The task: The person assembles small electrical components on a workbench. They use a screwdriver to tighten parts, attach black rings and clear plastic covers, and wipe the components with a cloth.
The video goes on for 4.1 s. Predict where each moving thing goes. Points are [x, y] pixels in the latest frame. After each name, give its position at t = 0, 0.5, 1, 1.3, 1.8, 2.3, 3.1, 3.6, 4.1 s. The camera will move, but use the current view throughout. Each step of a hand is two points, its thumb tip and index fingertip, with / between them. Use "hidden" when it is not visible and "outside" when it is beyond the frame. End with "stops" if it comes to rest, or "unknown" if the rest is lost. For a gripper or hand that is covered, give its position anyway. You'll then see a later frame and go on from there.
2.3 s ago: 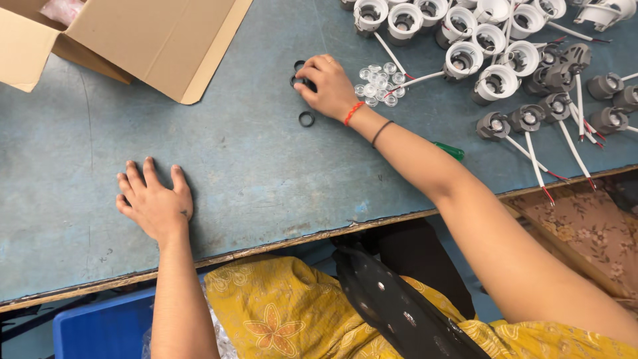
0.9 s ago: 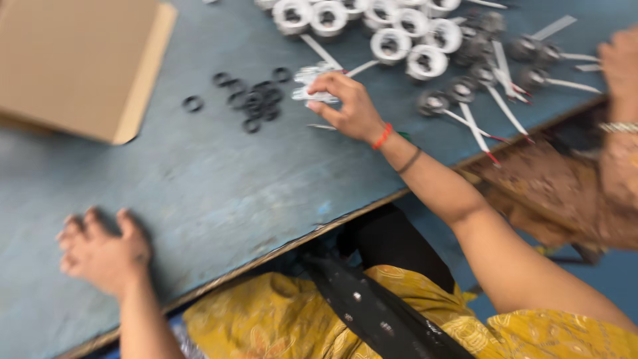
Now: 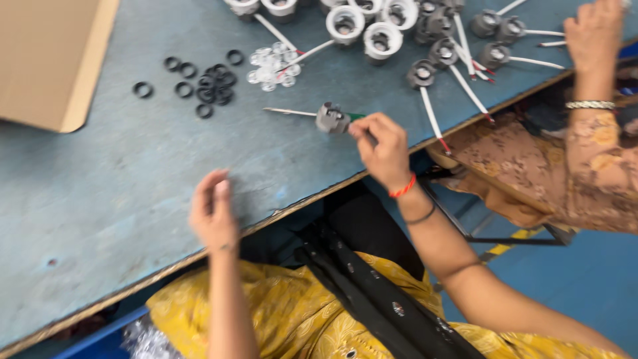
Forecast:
gray lamp housing with white cable: [332, 119] [228, 183] [233, 185] [227, 190] [217, 193] [218, 198] [217, 198] [214, 195] [212, 193]
left hand: [222, 183]/[218, 173] [195, 176]/[229, 165] [201, 175]/[240, 167] [194, 177]/[233, 171] [184, 178]/[224, 177] [180, 181]/[229, 182] [177, 182]/[227, 180] [176, 179]/[222, 176] [179, 178]/[223, 173]
right hand: [355, 128]/[355, 127] [246, 191]/[238, 178] [242, 193]/[237, 178] [240, 200]/[235, 184] [246, 202]/[244, 191] [247, 203]/[246, 194] [247, 203]/[245, 195] [244, 207]/[241, 186] [225, 225]/[218, 197]

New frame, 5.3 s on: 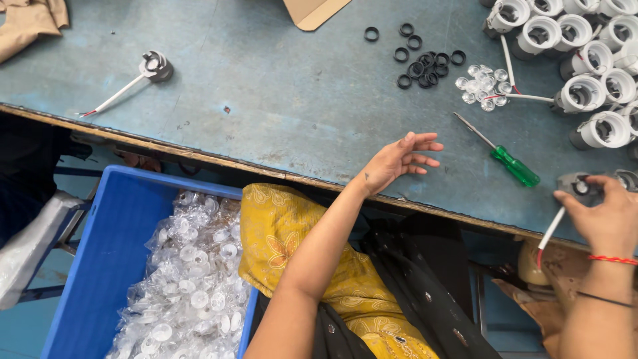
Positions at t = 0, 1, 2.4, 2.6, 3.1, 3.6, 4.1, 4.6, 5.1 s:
gray lamp housing with white cable: [577, 187] [613, 164] stops
gray lamp housing with white cable: [155, 67] [155, 67] [517, 174] [570, 186] [586, 176] [584, 179] [588, 171] [600, 171] [600, 171]
left hand: [409, 134]/[435, 136] [414, 134]/[425, 129] [471, 197]/[474, 175] [415, 160]/[413, 143] [403, 152]/[405, 139] [245, 77]/[225, 63] [263, 85]/[248, 75] [262, 87]/[248, 77] [239, 83]/[209, 70]
right hand: [562, 197]/[594, 191] [479, 159]/[484, 156] [494, 168]/[514, 156] [540, 182]/[569, 173] [568, 179]/[593, 163] [561, 184]/[592, 168] [561, 179]/[582, 161] [493, 172]/[503, 156] [442, 176]/[448, 167]

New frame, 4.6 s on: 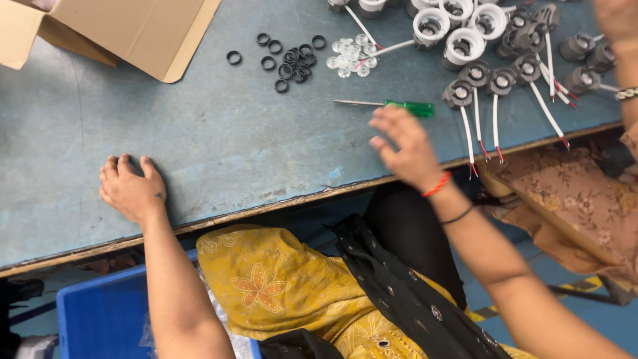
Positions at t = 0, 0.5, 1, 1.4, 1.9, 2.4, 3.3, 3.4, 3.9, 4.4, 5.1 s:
gray lamp housing with white cable: hidden hidden hidden hidden hidden hidden [146, 182] [145, 181] [257, 153] [308, 131] [310, 133]
left hand: [147, 160]/[129, 158] [116, 171]/[80, 173] [155, 170]/[141, 169] [165, 170]/[153, 167] [168, 175]/[158, 171] [169, 176]/[159, 173] [201, 195]/[154, 178] [200, 191]/[160, 181] [283, 163]/[268, 155] [317, 149]/[299, 116] [318, 151]/[303, 121]
right hand: [378, 142]/[377, 126] [338, 167]/[338, 157] [340, 166]/[339, 157] [604, 269]/[537, 218] outside/[568, 295] [515, 284]/[472, 248] [356, 154]/[358, 151] [356, 157]/[358, 153] [353, 117]/[354, 115] [328, 86]/[324, 78] [344, 127]/[346, 122]

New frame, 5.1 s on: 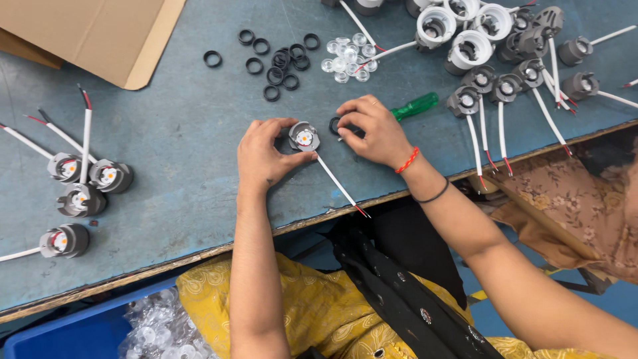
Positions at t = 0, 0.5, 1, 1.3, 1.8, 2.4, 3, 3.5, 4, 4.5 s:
gray lamp housing with white cable: [303, 138] [301, 139] [304, 142] [305, 147] [303, 150] [304, 149] [312, 151] [315, 153] stops
black plastic ring: [337, 126] [342, 130] [342, 130] [342, 130] [342, 130] [342, 130] [342, 130] [342, 129] [314, 153] [313, 156]
clear plastic lens: hidden [340, 97] [354, 111] [313, 143] [304, 149] [305, 149] [314, 151] [316, 154] stops
left hand: [313, 158]/[294, 124] [312, 158]/[292, 125] [313, 161]/[296, 129] [311, 166]/[296, 134] [312, 168]/[295, 136] [313, 168]/[298, 136] [316, 176]/[306, 136] [318, 177]/[310, 140] stops
right hand: [341, 129]/[343, 124] [342, 103]/[343, 97] [351, 115]/[350, 105] [319, 149]/[312, 136] [325, 151]/[309, 140] [326, 162]/[306, 148] [391, 124]/[388, 107] [344, 136]/[340, 120] [324, 163]/[314, 146] [324, 164]/[316, 150]

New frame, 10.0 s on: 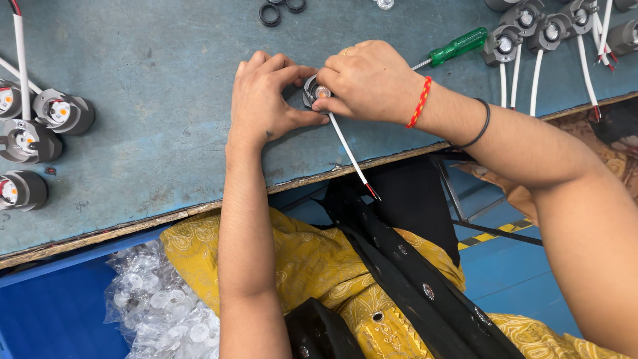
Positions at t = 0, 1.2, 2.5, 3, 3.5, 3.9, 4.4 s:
left hand: [322, 119]/[313, 75] [318, 106]/[307, 69] [320, 106]/[306, 66] [322, 111]/[312, 67] [323, 116]/[315, 71] [321, 120]/[312, 77] [320, 109]/[305, 71]
right hand: [320, 108]/[330, 83] [315, 98]/[320, 77] [322, 97]/[321, 88] [334, 97]/[332, 89] [331, 105]/[334, 92] [334, 108]/[339, 97] [325, 98]/[327, 90]

